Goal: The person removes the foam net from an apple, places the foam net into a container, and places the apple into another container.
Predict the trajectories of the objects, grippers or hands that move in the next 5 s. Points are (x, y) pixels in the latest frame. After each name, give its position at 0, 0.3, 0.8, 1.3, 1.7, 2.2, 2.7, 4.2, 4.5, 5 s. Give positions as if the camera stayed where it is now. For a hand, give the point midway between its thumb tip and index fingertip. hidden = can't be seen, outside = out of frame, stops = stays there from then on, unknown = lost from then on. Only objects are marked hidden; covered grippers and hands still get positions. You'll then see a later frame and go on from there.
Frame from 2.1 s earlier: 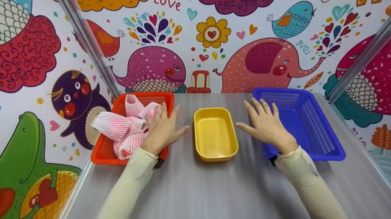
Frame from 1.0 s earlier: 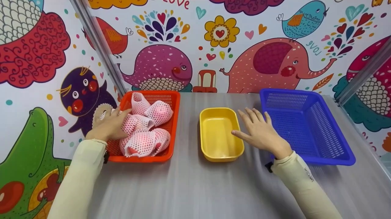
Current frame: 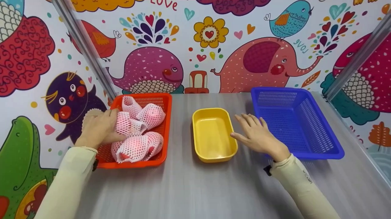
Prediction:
red apple: (121, 124) (142, 127) (174, 144) (197, 154) (204, 156) (213, 162) (221, 175) (224, 172) (229, 169) (234, 168)
white foam net: (123, 124) (143, 127) (174, 144) (196, 154) (203, 156) (211, 162) (218, 174) (212, 168) (211, 163) (210, 159)
left hand: (122, 127) (142, 131) (173, 147) (195, 156) (202, 158) (211, 165) (220, 177) (206, 171) (208, 166) (200, 162)
right hand: (233, 128) (236, 129) (240, 138) (239, 145) (236, 149) (225, 162) (221, 177) (225, 174) (230, 173) (235, 172)

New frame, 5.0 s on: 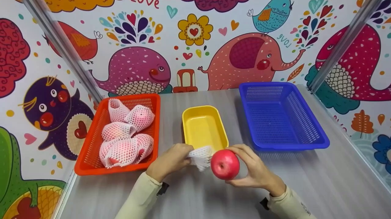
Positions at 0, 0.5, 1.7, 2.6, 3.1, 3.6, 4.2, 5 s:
red apple: (225, 164) (230, 162) (231, 164) (228, 166) (225, 167) (224, 165) (251, 121) (255, 98)
white foam net: (200, 157) (200, 140) (205, 114) (199, 118) stops
left hand: (191, 161) (191, 145) (199, 119) (198, 125) (196, 143) (194, 153) (194, 157) (195, 158)
right hand: (227, 168) (232, 166) (232, 169) (230, 170) (227, 171) (226, 170) (252, 126) (255, 103)

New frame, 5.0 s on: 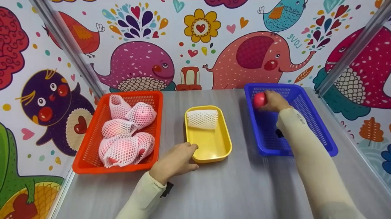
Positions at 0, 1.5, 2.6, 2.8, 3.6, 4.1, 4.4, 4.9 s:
red apple: (261, 100) (265, 120) stops
pinkish red apple: (143, 114) (143, 114) (143, 114) (143, 114) (146, 112) (147, 112) (147, 112) (151, 104)
white foam net: (142, 115) (142, 115) (142, 115) (142, 115) (147, 112) (149, 112) (150, 112) (154, 103)
left hand: (197, 161) (200, 164) (176, 134) (164, 123) (147, 115) (145, 117) (145, 114) (150, 106)
right hand: (261, 105) (253, 139) (236, 162) (234, 165) (232, 169) (232, 172) stops

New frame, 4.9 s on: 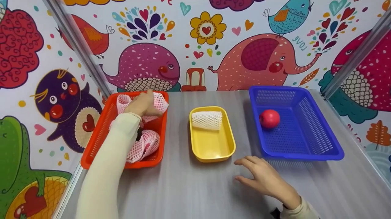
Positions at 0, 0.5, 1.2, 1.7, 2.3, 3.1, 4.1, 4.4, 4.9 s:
pinkish red apple: (157, 103) (183, 129) (210, 179) (210, 181) (218, 184) (221, 180) (225, 179) stops
white foam net: (159, 103) (187, 129) (212, 179) (212, 181) (218, 183) (215, 180) (215, 135) (211, 132) (209, 132)
left hand: (156, 106) (184, 131) (211, 179) (212, 183) (217, 183) (208, 182) (206, 136) (206, 131) (201, 129)
right hand: (235, 174) (237, 177) (233, 178) (230, 183) (222, 186) (225, 183) (228, 184) stops

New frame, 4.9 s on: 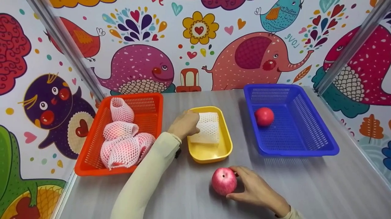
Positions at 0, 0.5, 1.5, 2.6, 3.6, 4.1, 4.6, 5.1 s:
pinkish red apple: (224, 181) (224, 179) (273, 126) (273, 141) stops
white foam net: (120, 131) (120, 131) (120, 131) (120, 131) (120, 131) (120, 131) (120, 131) (129, 128)
left hand: (198, 130) (195, 160) (193, 171) (194, 174) (191, 165) (141, 133) (122, 129) (124, 134)
right hand: (228, 185) (227, 183) (275, 131) (267, 131) (232, 171) (233, 171) stops

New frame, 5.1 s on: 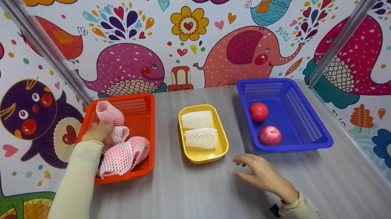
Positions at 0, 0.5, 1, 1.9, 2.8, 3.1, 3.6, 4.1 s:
red-yellow apple: (115, 134) (115, 132) (116, 127) (169, 155) (206, 184) stops
white foam net: (120, 134) (120, 132) (122, 127) (176, 157) (212, 184) stops
left hand: (116, 139) (117, 135) (120, 130) (173, 153) (203, 185) (206, 186) (201, 187) (204, 186)
right hand: (233, 170) (234, 170) (232, 171) (234, 174) (233, 176) (232, 177) (229, 181) (222, 183)

